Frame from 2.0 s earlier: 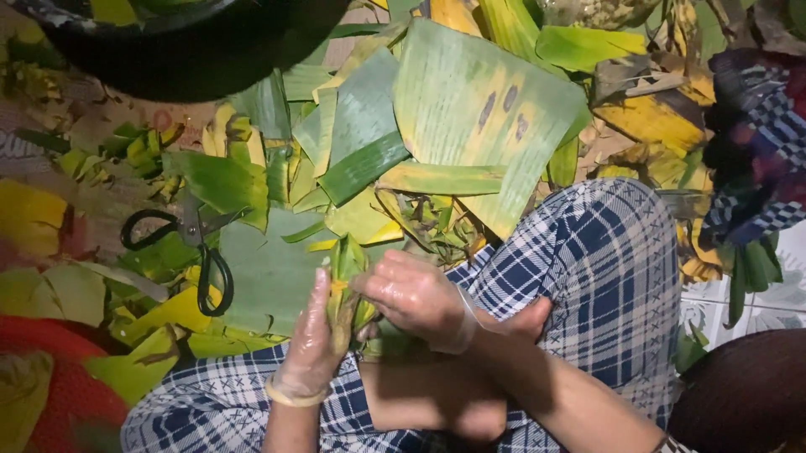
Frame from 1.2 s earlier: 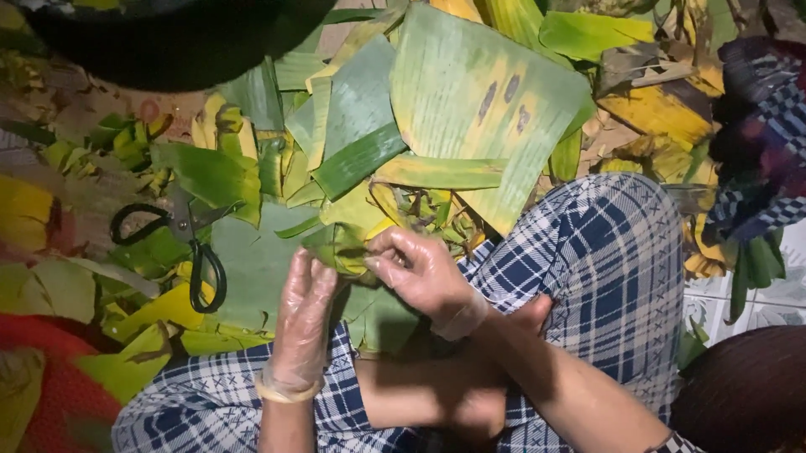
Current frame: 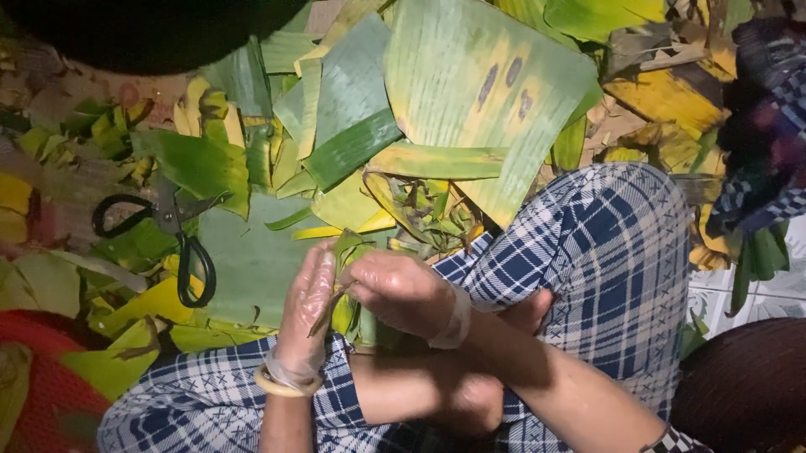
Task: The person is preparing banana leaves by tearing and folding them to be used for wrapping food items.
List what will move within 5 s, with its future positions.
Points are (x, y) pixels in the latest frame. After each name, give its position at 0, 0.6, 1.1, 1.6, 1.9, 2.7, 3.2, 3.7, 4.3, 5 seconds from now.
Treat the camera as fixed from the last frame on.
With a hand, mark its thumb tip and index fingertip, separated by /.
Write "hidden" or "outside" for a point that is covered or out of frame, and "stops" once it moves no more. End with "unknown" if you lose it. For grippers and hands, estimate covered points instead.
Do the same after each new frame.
small folded banana leaf parcel: (346, 279) (356, 273) (356, 270) (358, 270) (359, 268) (358, 267) (362, 268) (363, 264) (354, 265) (337, 253)
left hand: (329, 263)/(345, 242) (334, 259)/(347, 244) (333, 261)/(348, 246) (331, 258)/(347, 243) (332, 258)/(346, 244) (333, 260)/(347, 244) (342, 264)/(352, 247) (350, 264)/(357, 246) (337, 261)/(347, 238) (321, 251)/(317, 226)
right hand: (351, 289)/(348, 287) (348, 288)/(346, 283) (347, 292)/(351, 289) (355, 297)/(346, 288) (354, 297)/(347, 289) (338, 291)/(354, 291) (357, 292)/(354, 290) (353, 297)/(357, 291) (346, 272)/(355, 278) (338, 278)/(331, 245)

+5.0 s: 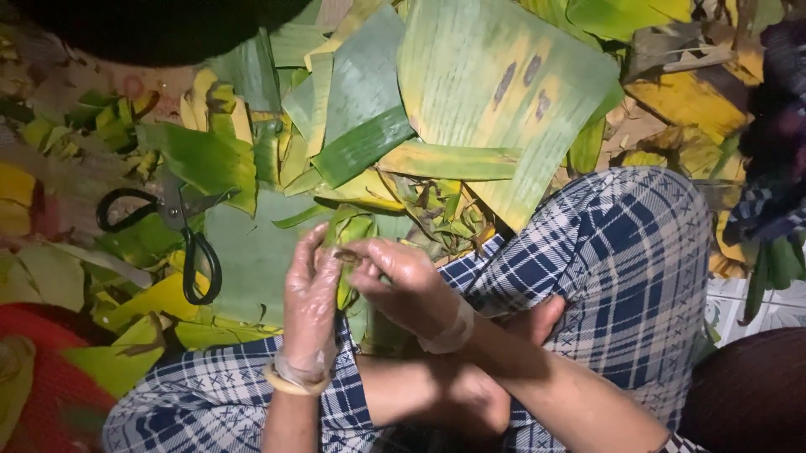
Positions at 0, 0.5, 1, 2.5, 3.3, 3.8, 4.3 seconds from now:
small folded banana leaf parcel: (349, 252) (342, 252) (328, 247) (331, 280) (343, 281) (374, 257) (381, 215)
left hand: (333, 249)/(328, 223) (314, 241)/(332, 219) (325, 251)/(308, 216) (337, 323)/(331, 257) (318, 287)/(346, 275) (347, 265)/(377, 253) (409, 263)/(363, 202)
right hand: (350, 277)/(344, 243) (359, 268)/(358, 260) (360, 273)/(365, 236) (383, 287)/(364, 269) (352, 314)/(342, 297) (392, 261)/(393, 261) (396, 223)/(404, 233)

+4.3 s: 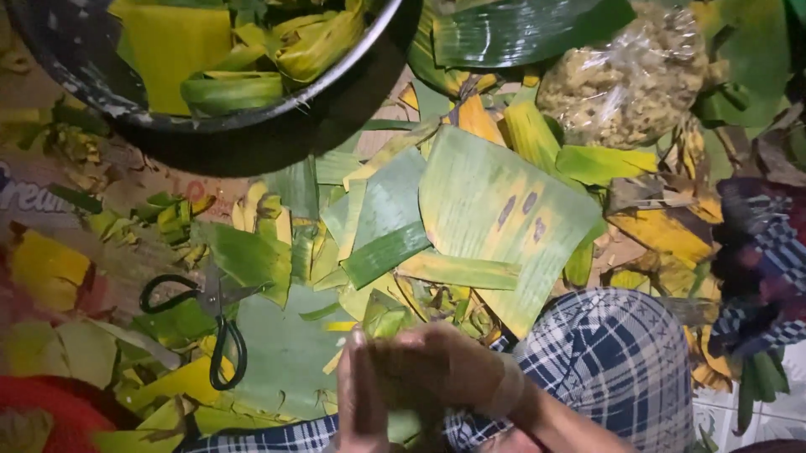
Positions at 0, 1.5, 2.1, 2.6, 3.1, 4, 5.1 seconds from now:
large pale banana leaf with brown spots: (504, 220) (514, 204) (344, 342) (341, 328) (339, 319) (380, 347) (380, 347)
yellow-green ribbed banana leaf: (534, 136) (534, 136) (534, 136) (534, 136) (567, 191) (542, 218) (410, 259)
dark checkered cloth: (762, 264) (762, 264) (762, 264) (762, 264) (762, 264) (762, 264) (675, 179)
left hand: (413, 394)/(373, 334) (351, 333)/(337, 325) unknown
right hand: (402, 354)/(410, 366) (561, 241)/(585, 176) (473, 370)/(447, 315) (475, 239)/(467, 187) (580, 195)/(591, 154) (577, 236)/(575, 178) (657, 163)/(658, 89)

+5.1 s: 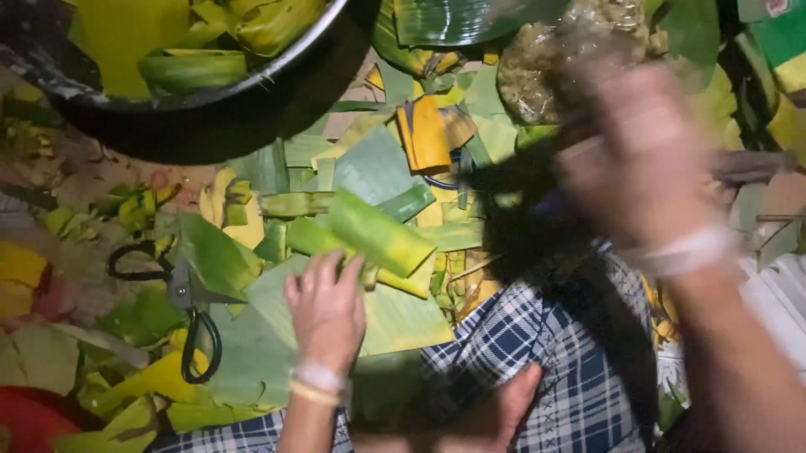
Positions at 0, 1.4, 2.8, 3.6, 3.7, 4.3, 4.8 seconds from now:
yellow-green ribbed banana leaf: (371, 239) (366, 304) (289, 268) (323, 244) stops
dark checkered cloth: (604, 138) (407, 228) (486, 174) stops
dark green banana leaf strip: hidden hidden hidden outside outside outside (311, 309)
left hand: (357, 287)/(361, 256) (359, 347)/(376, 309) (274, 336)/(244, 313) outside outside outside (280, 334)/(262, 343)
right hand: (590, 127)/(583, 55) (378, 225)/(360, 220) (362, 265)/(347, 222) (397, 302)/(369, 277) (406, 297)/(380, 272) (352, 366)/(331, 332) (301, 320)/(334, 284)

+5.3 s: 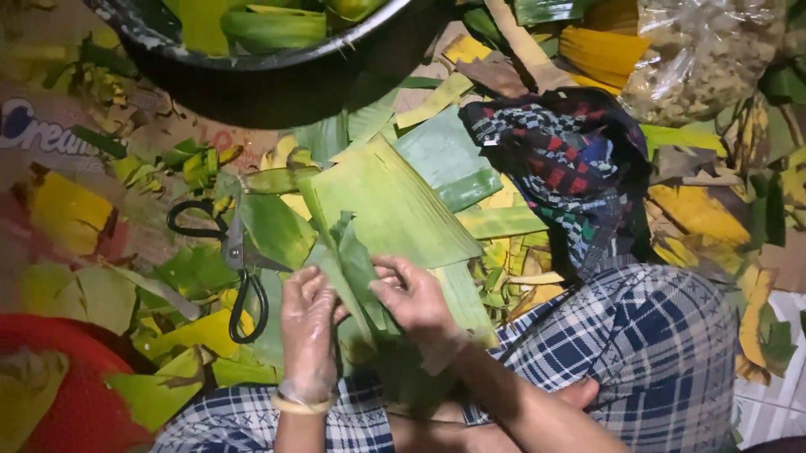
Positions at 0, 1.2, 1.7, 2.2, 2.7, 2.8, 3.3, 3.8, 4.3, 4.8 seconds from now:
large pale banana leaf with brown spots: (441, 296) (352, 289) (409, 352) (393, 373) (380, 353) (374, 352) (369, 358) (402, 338) (381, 309) (402, 306)
yellow-green ribbed banana leaf: (390, 211) (331, 275) (375, 376) (320, 378) (311, 338) (303, 335) (304, 349) (358, 316) (335, 289) (363, 284)
dark green banana leaf strip: (353, 271) (367, 290) (407, 356) (348, 378) (334, 336) (326, 333) (322, 344) (63, 358) (152, 363) (152, 363)
left hand: (331, 288)/(321, 268) (347, 309)/(368, 285) (381, 377)/(368, 286) (373, 373)/(378, 341) (348, 334)/(370, 322) (346, 334)/(361, 317) (364, 352)/(373, 322) (32, 391)/(47, 362) (353, 352)/(402, 320) (389, 360)/(373, 338)
right hand: (375, 290)/(370, 265) (414, 346)/(394, 305) (456, 439)/(417, 386) (480, 423)/(461, 389) (430, 396)/(427, 359) (424, 387)/(423, 339) (418, 374)/(398, 361) (451, 356)/(427, 336) (412, 395)/(403, 372) (415, 377)/(415, 341)

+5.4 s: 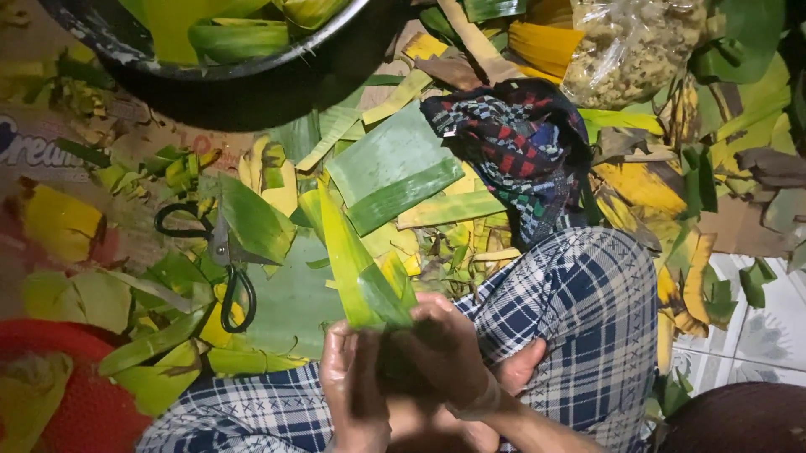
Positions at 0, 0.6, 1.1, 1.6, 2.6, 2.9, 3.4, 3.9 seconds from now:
large pale banana leaf with brown spots: (394, 283) (389, 290) (387, 289) (389, 289) (371, 298) (380, 297) (381, 299) (370, 306)
yellow-green ribbed banana leaf: (356, 271) (352, 284) (348, 287) (353, 286) (334, 283) (344, 285) (346, 285) (337, 281)
left hand: (374, 333)/(375, 325) (383, 339)/(399, 331) (381, 341)/(395, 333) (386, 335)/(399, 322) (356, 321)/(375, 308) (359, 323)/(378, 303) (362, 346)/(366, 312) (372, 335)/(364, 315)
right hand: (398, 344)/(407, 322) (391, 350)/(397, 338) (389, 352)/(392, 334) (389, 350)/(394, 329) (382, 368)/(374, 355) (392, 356)/(388, 349) (393, 368)/(389, 342) (373, 387)/(365, 377)

